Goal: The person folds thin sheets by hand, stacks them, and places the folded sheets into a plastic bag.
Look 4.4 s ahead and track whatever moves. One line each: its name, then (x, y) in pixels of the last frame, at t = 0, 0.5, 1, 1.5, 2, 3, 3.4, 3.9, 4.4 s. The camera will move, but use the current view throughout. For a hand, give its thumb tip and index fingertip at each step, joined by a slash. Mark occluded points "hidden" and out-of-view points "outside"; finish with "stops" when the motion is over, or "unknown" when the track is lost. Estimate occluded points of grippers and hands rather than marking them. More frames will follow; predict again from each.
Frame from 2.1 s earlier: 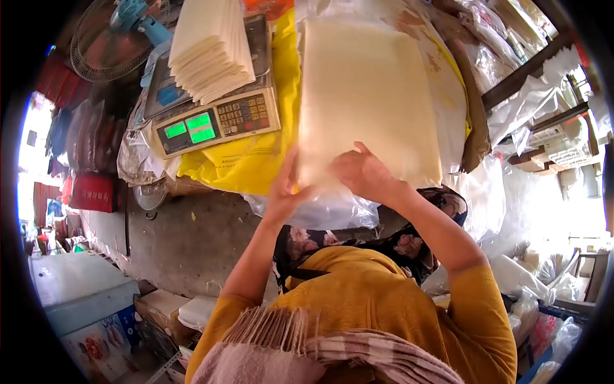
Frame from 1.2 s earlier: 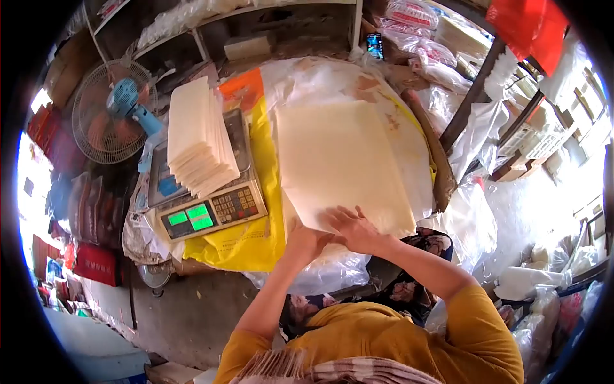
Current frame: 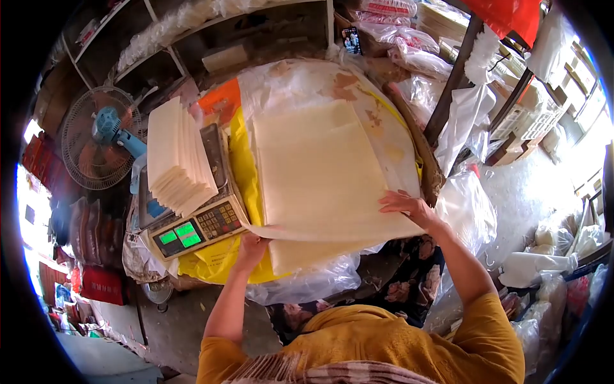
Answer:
thin cream sheet: (324, 182) (316, 174) (316, 173) (319, 167) (315, 189) (320, 180) (320, 182) (339, 197) (343, 198)
left hand: (276, 235)/(279, 230) (277, 212)/(262, 192) (309, 221)/(295, 193) (283, 212)/(278, 196) (289, 225)/(282, 208) (301, 185)/(287, 166) (308, 187)/(295, 169) (317, 221)/(309, 217) (165, 214)/(184, 205)
right hand: (395, 218)/(383, 210) (372, 180)/(378, 180) (354, 186)/(354, 166) (314, 210)/(301, 189) (361, 208)/(361, 201) (352, 173)/(369, 176) (339, 184)/(344, 162) (348, 201)/(353, 188) (350, 203)/(355, 188)

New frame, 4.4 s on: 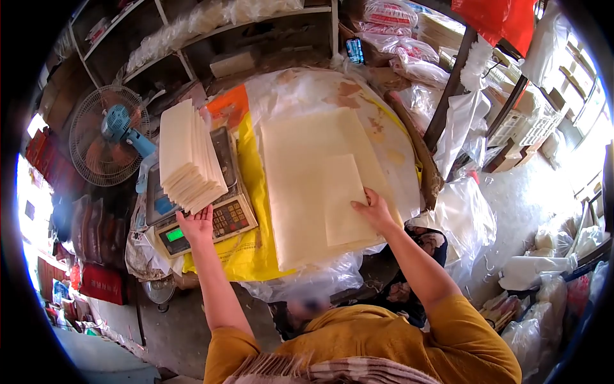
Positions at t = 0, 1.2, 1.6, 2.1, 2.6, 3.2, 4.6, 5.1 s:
stack of folded cream sheets: (190, 156) (272, 167) (332, 181) (327, 168) (316, 161) (323, 164) (343, 173) (334, 172)
left hand: (174, 211)/(193, 203) (270, 240)/(267, 200) (299, 198)/(296, 186) (301, 164)/(311, 163) (283, 166)/(291, 162) (296, 175)/(314, 172) (378, 154)/(368, 132) outside/(539, 331)
right hand: (353, 204)/(358, 190) (307, 153)/(305, 122) (356, 178)/(353, 163) (351, 149)/(343, 141) (354, 153)/(346, 152) (343, 177)/(341, 157) (478, 193)/(472, 185) (458, 145)/(465, 145)

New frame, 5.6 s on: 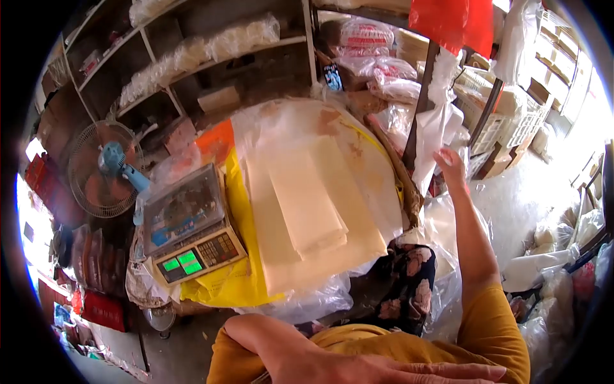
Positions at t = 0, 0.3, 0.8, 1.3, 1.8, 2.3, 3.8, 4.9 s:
clear plastic bag: (436, 139) (432, 142) (377, 262) (311, 272) (308, 272) (321, 280) (349, 263) (349, 273)
left hand: outside (318, 380)/(451, 330) (356, 250)/(358, 247) (287, 255)/(293, 248) (281, 263)/(287, 251) (294, 262)/(294, 255) (311, 275)/(310, 266) (273, 275)/(281, 270)
right hand: (435, 152)/(439, 150) (441, 156)/(441, 155) (360, 281)/(361, 273) outside (357, 321)/(348, 290) (336, 264)/(340, 262) (400, 233)/(403, 219) (398, 237)/(383, 244)

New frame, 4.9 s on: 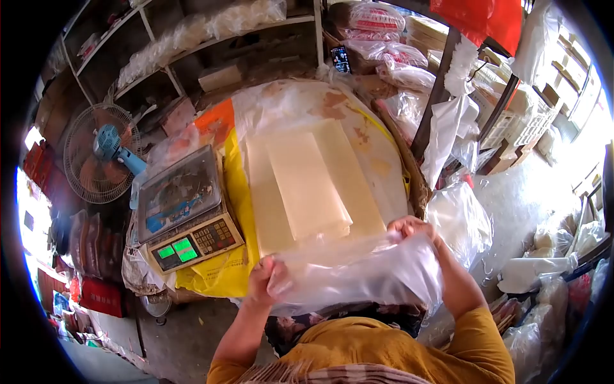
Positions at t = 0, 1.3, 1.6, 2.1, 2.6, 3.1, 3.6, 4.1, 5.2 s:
stack of folded cream sheets: (309, 188) (330, 204) (314, 172) (330, 183) (342, 148) (313, 174) (316, 183) (318, 182) (323, 186)
clear plastic bag: (353, 271) (348, 223) (312, 153) (331, 180) (339, 151) (313, 187) (318, 196) (321, 193) (324, 193)
left hand: (271, 270)/(280, 264) (291, 214)/(277, 191) (282, 176)/(290, 171) (304, 210)/(304, 208) (312, 124)/(322, 112) (314, 257)/(315, 256) (333, 263)/(336, 257) (345, 273)/(352, 254) (304, 246)/(303, 246)
right hand: (406, 234)/(390, 240) (358, 221)/(347, 219) (363, 181)/(351, 180) (349, 201)/(350, 197) (366, 166)/(367, 155) (360, 253)/(356, 247) (337, 268)/(339, 253) (347, 274)/(346, 268) (368, 243)/(373, 243)

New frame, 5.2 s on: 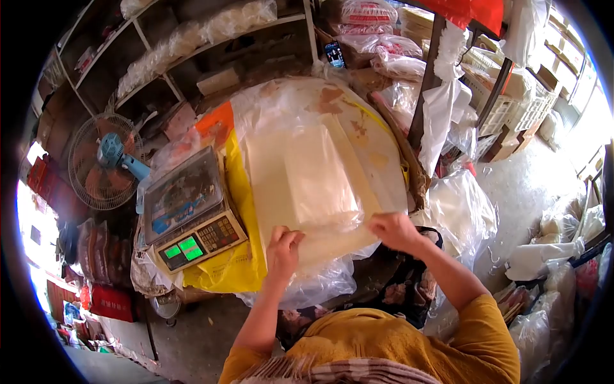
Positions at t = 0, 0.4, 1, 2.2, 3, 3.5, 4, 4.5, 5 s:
stack of folded cream sheets: (319, 178) (318, 178) (318, 179) (330, 188) (477, 104) (468, 106) (470, 113) (470, 113) hidden
clear plastic bag: (320, 184) (319, 184) (319, 182) (330, 191) (477, 105) (469, 108) (470, 115) (470, 115) hidden
thin cream sheet: (278, 192) (278, 192) (278, 192) (278, 192) (278, 192) (278, 192) (278, 192) (278, 192) (296, 201)
left hand: (304, 238)/(303, 237) (331, 253)/(325, 250) (335, 236)/(331, 233) (325, 221)/(323, 210) (347, 225)/(335, 199) (348, 223)/(336, 199) (345, 224)/(336, 199) (269, 249)/(256, 234) (285, 276)/(262, 252)
right hand: (367, 232)/(372, 232) (339, 249)/(335, 238) (342, 241)/(342, 231) (354, 205)/(347, 204) (490, 131)/(486, 126) (482, 119)/(478, 121) (482, 156)/(478, 157) (364, 226)/(358, 219) (298, 269)/(295, 266)

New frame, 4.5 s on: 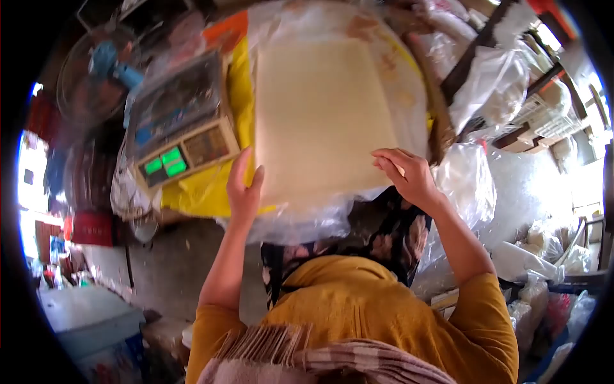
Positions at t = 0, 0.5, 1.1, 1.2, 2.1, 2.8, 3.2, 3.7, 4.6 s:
thin cream sheet: (321, 117) (300, 117) (314, 101) (319, 103) (321, 117) (330, 123) (325, 124) (335, 110) (315, 124)
left hand: (263, 169)/(251, 149) (277, 205)/(255, 172) (293, 189)/(296, 170) (305, 185)/(301, 161) (267, 166)/(274, 159) (288, 161)/(281, 129) (307, 174)/(299, 147) (266, 142)/(248, 116) (302, 164)/(291, 128)
right hand: (384, 164)/(379, 154) (294, 198)/(291, 194) (307, 179)/(304, 155) (320, 175)/(310, 157) (403, 180)/(393, 168) (389, 133)/(394, 124) (362, 149)/(360, 125) (326, 150)/(311, 127) (353, 140)/(359, 111)

